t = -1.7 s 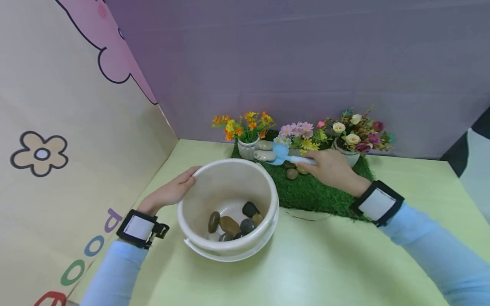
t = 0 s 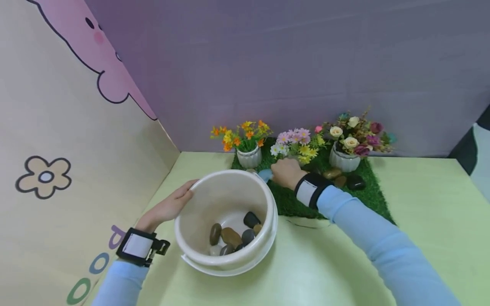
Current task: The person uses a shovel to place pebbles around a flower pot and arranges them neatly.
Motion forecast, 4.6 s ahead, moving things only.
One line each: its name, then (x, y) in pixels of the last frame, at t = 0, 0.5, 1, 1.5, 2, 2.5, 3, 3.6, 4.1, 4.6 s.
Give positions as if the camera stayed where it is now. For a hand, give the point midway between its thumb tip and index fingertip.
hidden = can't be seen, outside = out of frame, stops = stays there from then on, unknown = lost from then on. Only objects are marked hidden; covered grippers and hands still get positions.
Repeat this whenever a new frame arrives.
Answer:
light blue toy shovel: (266, 175) (267, 171) (236, 165) (231, 217) (237, 226) (230, 242) (221, 237) (217, 226) (214, 220) (217, 212)
long tan pebble: (231, 237) (231, 237) (231, 237) (231, 237) (231, 237) (221, 248) (213, 242) (206, 226) (201, 218) (202, 210)
round white pebble: hidden hidden hidden hidden hidden (210, 253) (203, 246) (197, 239) (190, 230) (188, 222)
right hand: (276, 177) (282, 175) (267, 172) (248, 205) (247, 214) (246, 225) (239, 225) (235, 218) (235, 213) (235, 207)

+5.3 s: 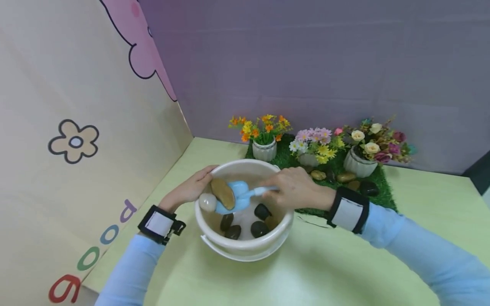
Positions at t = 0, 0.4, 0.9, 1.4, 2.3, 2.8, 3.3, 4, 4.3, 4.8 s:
light blue toy shovel: (240, 195) (243, 190) (250, 180) (258, 178) (277, 156) (282, 154) (287, 161) (291, 166) (290, 170) (290, 173)
long tan pebble: (223, 193) (224, 189) (227, 180) (237, 176) (260, 149) (266, 147) (273, 154) (278, 159) (279, 164) (280, 169)
round white pebble: (207, 202) (208, 199) (238, 224) stops
right hand: (262, 192) (265, 189) (275, 180) (285, 179) (297, 165) (298, 167) (302, 172) (304, 179) (303, 184) (304, 183)

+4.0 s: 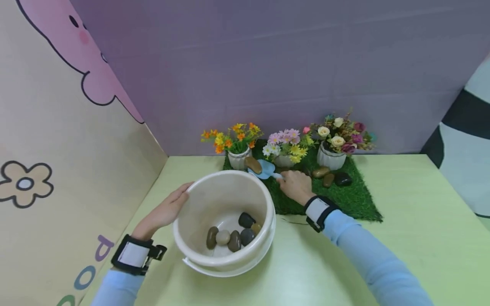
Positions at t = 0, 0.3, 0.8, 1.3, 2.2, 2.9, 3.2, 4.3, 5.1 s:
light blue toy shovel: (266, 170) (267, 174) (268, 177) (263, 175) (267, 172) (227, 207) (228, 216) (215, 226) (211, 206)
dark brown oval pebble: (212, 237) (212, 237) (212, 237) (212, 237) (212, 237) (212, 237) (212, 237) (200, 234) (190, 208)
right hand: (281, 180) (281, 185) (282, 185) (279, 179) (286, 174) (244, 196) (238, 204) (237, 223) (234, 210)

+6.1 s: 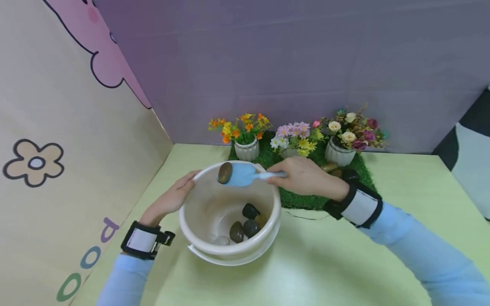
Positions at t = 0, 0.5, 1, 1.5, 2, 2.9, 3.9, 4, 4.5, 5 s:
light blue toy shovel: (244, 175) (266, 161) (285, 158) (293, 163) (285, 165) (278, 163) (288, 164) (283, 157) (242, 214) (241, 211)
dark brown oval pebble: (225, 173) (247, 158) (269, 154) (281, 160) (275, 162) (268, 165) stops
right hand: (267, 179) (288, 167) (303, 167) (309, 171) (299, 173) (291, 168) (310, 172) (306, 167) (260, 196) (251, 199)

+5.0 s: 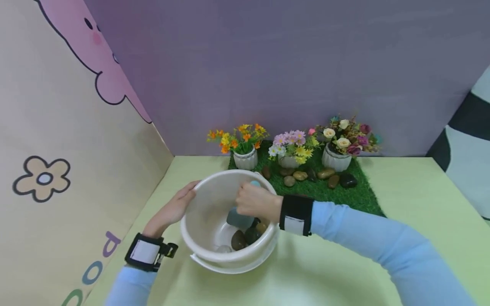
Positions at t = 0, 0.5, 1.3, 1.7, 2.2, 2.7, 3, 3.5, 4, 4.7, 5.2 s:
light blue toy shovel: (241, 218) (237, 221) (237, 240) (235, 240) (224, 232) (233, 220) (228, 236) (222, 225) (221, 218) (218, 210) (221, 207)
round white pebble: (224, 249) (224, 249) (224, 249) (224, 249) (219, 245) (215, 240) (212, 245) (203, 233) (196, 223) (195, 211) (196, 208)
gray-brown streaked pebble: (238, 241) (238, 241) (227, 251) (224, 249) (214, 243) (223, 231) (217, 237) (211, 224) (208, 215) (205, 205) (209, 200)
right hand: (251, 205) (249, 207) (255, 224) (253, 225) (246, 215) (249, 211) (245, 225) (241, 217) (240, 213) (241, 208) (242, 205)

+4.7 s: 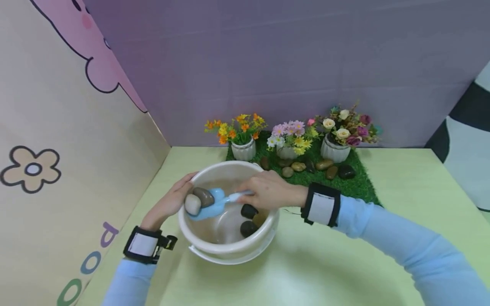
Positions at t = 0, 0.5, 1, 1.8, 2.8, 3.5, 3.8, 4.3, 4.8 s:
light blue toy shovel: (216, 203) (219, 199) (229, 194) (256, 170) (296, 168) (287, 174) (287, 172) (289, 167) (293, 168)
round white pebble: (192, 204) (194, 201) (205, 193) (234, 167) (279, 162) (272, 170) (266, 171) stops
gray-brown streaked pebble: (203, 197) (206, 193) (218, 185) (247, 161) (289, 157) (281, 167) (277, 168) stops
right hand: (239, 200) (240, 197) (252, 192) (280, 172) (316, 171) (302, 178) (302, 176) (308, 170) (313, 170)

